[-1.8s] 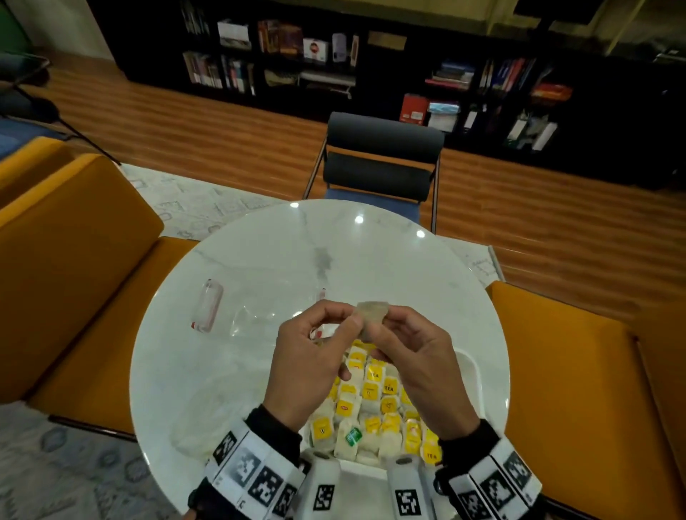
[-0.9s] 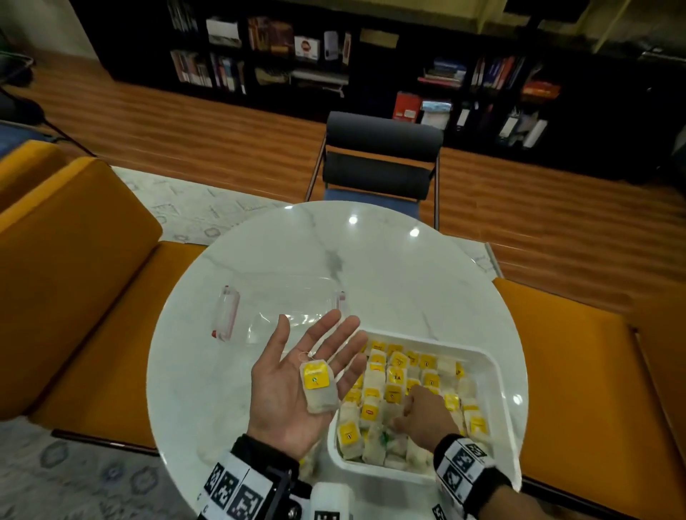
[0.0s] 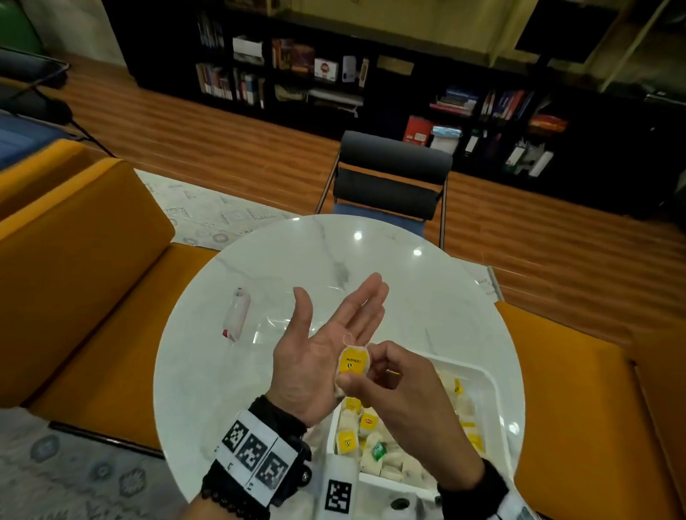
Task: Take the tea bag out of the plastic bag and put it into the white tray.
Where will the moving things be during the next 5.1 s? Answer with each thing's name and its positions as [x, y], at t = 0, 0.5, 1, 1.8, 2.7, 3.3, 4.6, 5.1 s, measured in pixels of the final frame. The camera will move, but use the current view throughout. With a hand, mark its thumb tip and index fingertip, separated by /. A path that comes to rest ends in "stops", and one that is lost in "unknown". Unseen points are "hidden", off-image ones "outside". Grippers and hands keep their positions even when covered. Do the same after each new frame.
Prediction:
tea bag with yellow tag: [353, 366] [390, 331] [392, 327] [417, 375] hidden hidden hidden hidden
clear plastic bag: [227, 420] [227, 420] [227, 420] [227, 420] [227, 420] [254, 450] [227, 453] [207, 457]
bunch of tea bags: hidden hidden hidden hidden [299, 423] [299, 423] [281, 426] [266, 422]
left hand: [317, 284]/[370, 279] [392, 319]/[385, 319] [386, 320]/[385, 315] [392, 345]/[394, 337] [249, 388]/[249, 396] [268, 448]/[264, 419] [250, 436]/[254, 423] [242, 403]/[234, 404]
right hand: [339, 377]/[354, 372] [407, 337]/[404, 332] [421, 342]/[413, 335] [416, 383]/[425, 393] [346, 406]/[367, 407] [303, 422]/[291, 393] [281, 415]/[285, 405] [277, 426]/[276, 417]

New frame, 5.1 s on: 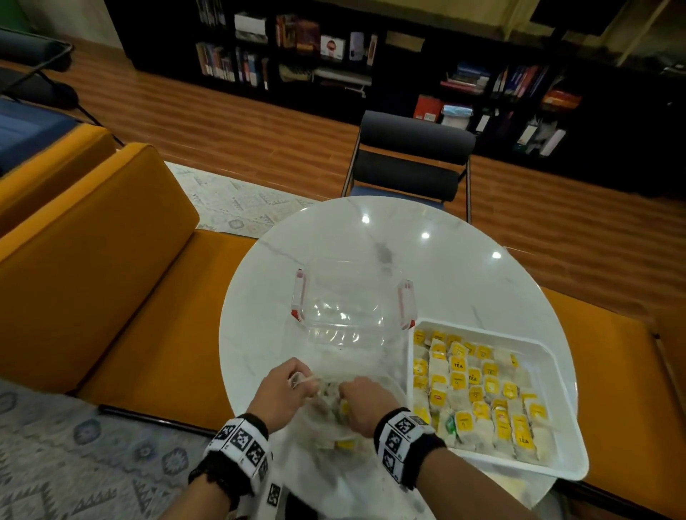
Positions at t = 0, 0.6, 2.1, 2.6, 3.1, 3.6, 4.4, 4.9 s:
clear plastic bag: [330, 427] [361, 409] stops
bunch of tea bags: [330, 399] [340, 386] [343, 374] [344, 378] [337, 382] [343, 373] [361, 374] [439, 334]
tea bag with yellow tag: hidden hidden hidden hidden hidden [379, 358] [468, 317] [506, 332]
left hand: [317, 380]/[308, 381] [333, 365]/[342, 354] [348, 356]/[364, 362] [335, 333]/[373, 358] [331, 332]/[351, 346] [349, 341]/[358, 349] [391, 330]/[398, 348] [512, 339]/[488, 348]
right hand: [352, 401]/[346, 393] [364, 392]/[367, 382] [345, 358]/[359, 362] [333, 373]/[351, 374] [336, 357]/[350, 336] [379, 351]/[374, 344] [478, 308]/[467, 294] [513, 331]/[511, 316]

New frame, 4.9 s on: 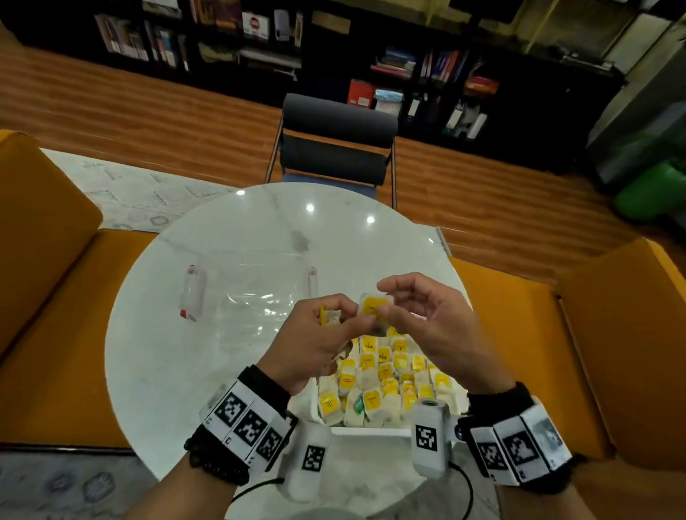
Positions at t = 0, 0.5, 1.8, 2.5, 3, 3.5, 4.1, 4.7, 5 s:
bunch of tea bags: [330, 319] [335, 362] [313, 364] [347, 360] [370, 316] [349, 344] [339, 339] [353, 329] [388, 294]
tea bag with yellow tag: [374, 311] [421, 328] hidden hidden hidden hidden hidden hidden hidden
tea bag with yellow tag: hidden hidden [329, 357] [397, 332] [406, 313] [404, 321] [393, 328] hidden hidden
tea bag with yellow tag: hidden hidden hidden hidden hidden hidden hidden [404, 304] [435, 284]
left hand: [378, 318]/[359, 329] [370, 363]/[369, 360] [320, 324]/[344, 330] [375, 309]/[389, 315] [405, 310]/[400, 318] [351, 292]/[368, 303] [334, 301]/[358, 305] [356, 289]/[365, 310] [431, 286]/[423, 294]
right hand: [380, 309]/[379, 294] [423, 330]/[428, 335] [337, 351]/[324, 339] [394, 322]/[385, 328] [408, 302]/[407, 290] [405, 329]/[411, 335] [392, 315]/[404, 316] [404, 295]/[409, 305] [431, 286]/[433, 288]

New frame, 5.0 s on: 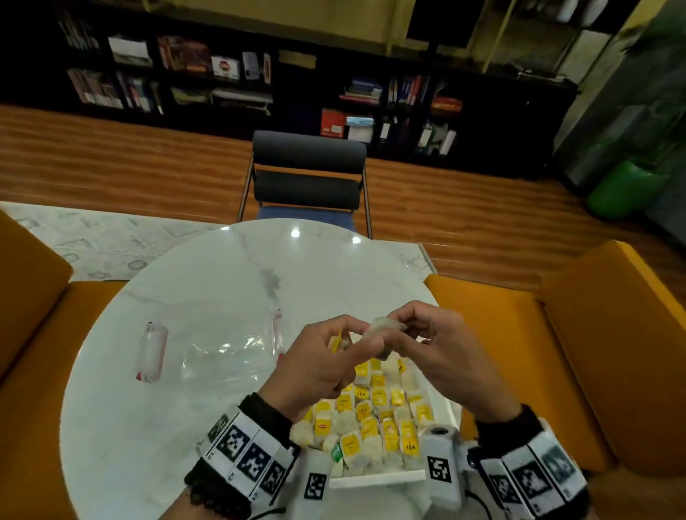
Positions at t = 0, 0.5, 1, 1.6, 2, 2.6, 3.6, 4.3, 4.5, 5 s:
bunch of tea bags: [338, 344] [326, 339] [324, 333] [283, 403] [282, 394] [289, 383] [316, 350] [317, 382] [296, 401] [304, 379]
tea bag with yellow tag: [384, 329] [367, 327] [368, 317] [361, 380] hidden hidden hidden hidden hidden hidden
tea bag with yellow tag: hidden hidden hidden hidden hidden hidden [356, 344] [381, 361] [367, 386] [366, 362]
left hand: [377, 332]/[375, 339] [366, 333]/[354, 342] [363, 327]/[354, 334] [277, 350]/[311, 360] [260, 340]/[310, 352] [295, 340]/[314, 357] [354, 346]/[353, 351] [321, 345]/[341, 353] [297, 357]/[323, 366] [340, 372]/[340, 352]
right hand: [379, 332]/[382, 333] [379, 327]/[379, 308] [372, 328]/[373, 328] [367, 390]/[377, 392] [356, 359]/[368, 361] [293, 387]/[302, 390] [374, 329]/[373, 314] [388, 362]/[392, 365] [381, 395]/[382, 395] [372, 362]/[380, 364]

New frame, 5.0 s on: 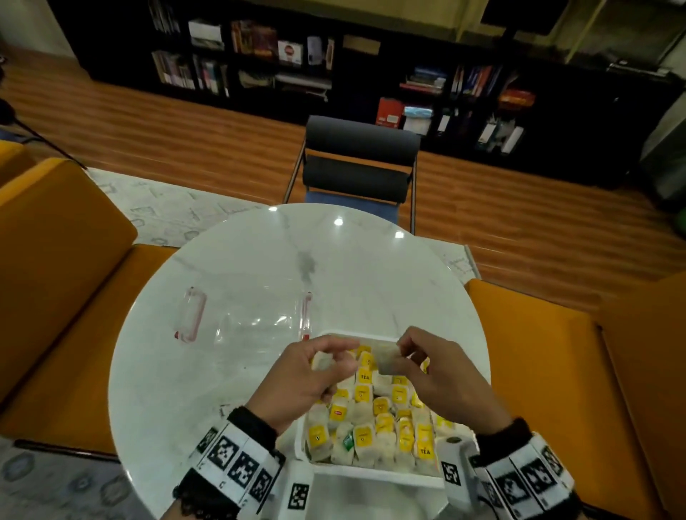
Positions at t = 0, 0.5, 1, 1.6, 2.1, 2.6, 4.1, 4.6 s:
bunch of tea bags: [323, 362] [371, 373] [366, 367] [370, 362] [362, 353] [308, 386] [317, 366] [343, 340]
tea bag with yellow tag: [388, 357] [445, 337] [440, 365] [406, 377] [403, 357] [385, 400] hidden hidden
tea bag with yellow tag: hidden hidden hidden hidden hidden hidden [363, 371] [390, 364]
left hand: [360, 363]/[363, 343] [400, 384]/[404, 390] [403, 381]/[407, 380] [414, 373]/[403, 372] [396, 357]/[385, 361] [308, 347]/[330, 345] [355, 371]/[348, 374] [386, 349]/[378, 355]
right hand: [394, 358]/[402, 361] [455, 331]/[461, 337] [450, 367]/[455, 373] [405, 383]/[408, 378] [405, 360]/[405, 366] [390, 402]/[394, 406] [369, 376]/[362, 368] [385, 368]/[383, 372]

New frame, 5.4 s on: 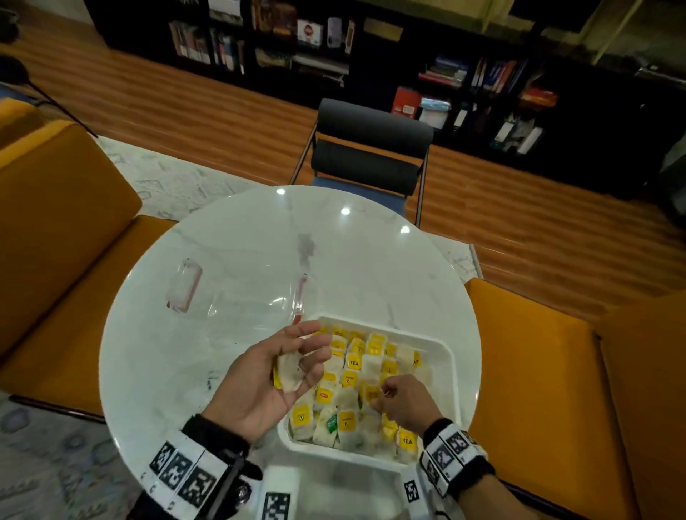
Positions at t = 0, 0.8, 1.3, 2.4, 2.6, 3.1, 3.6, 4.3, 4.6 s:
bunch of tea bags: [287, 371] [299, 353] [300, 357] [293, 335] [298, 333] [288, 329] [315, 335] [308, 320] [295, 331]
tea bag with yellow tag: hidden hidden [336, 342] [341, 334] [344, 332] [368, 314] [358, 300] [360, 316] [393, 366]
left hand: [304, 341]/[323, 324] [309, 318]/[316, 339] [328, 327]/[338, 332] [328, 324]/[336, 326] [336, 326]/[343, 324] [322, 308]/[329, 322] [355, 315]/[356, 292] [354, 308]/[358, 305] [320, 317]/[331, 315]
right hand: [374, 404]/[387, 405] [306, 381]/[296, 352] [346, 337]/[344, 334] [355, 333]/[347, 327] [356, 328]/[350, 328] [386, 315]/[379, 314] [367, 309]/[357, 305] [363, 316]/[361, 310] [394, 369]/[399, 380]

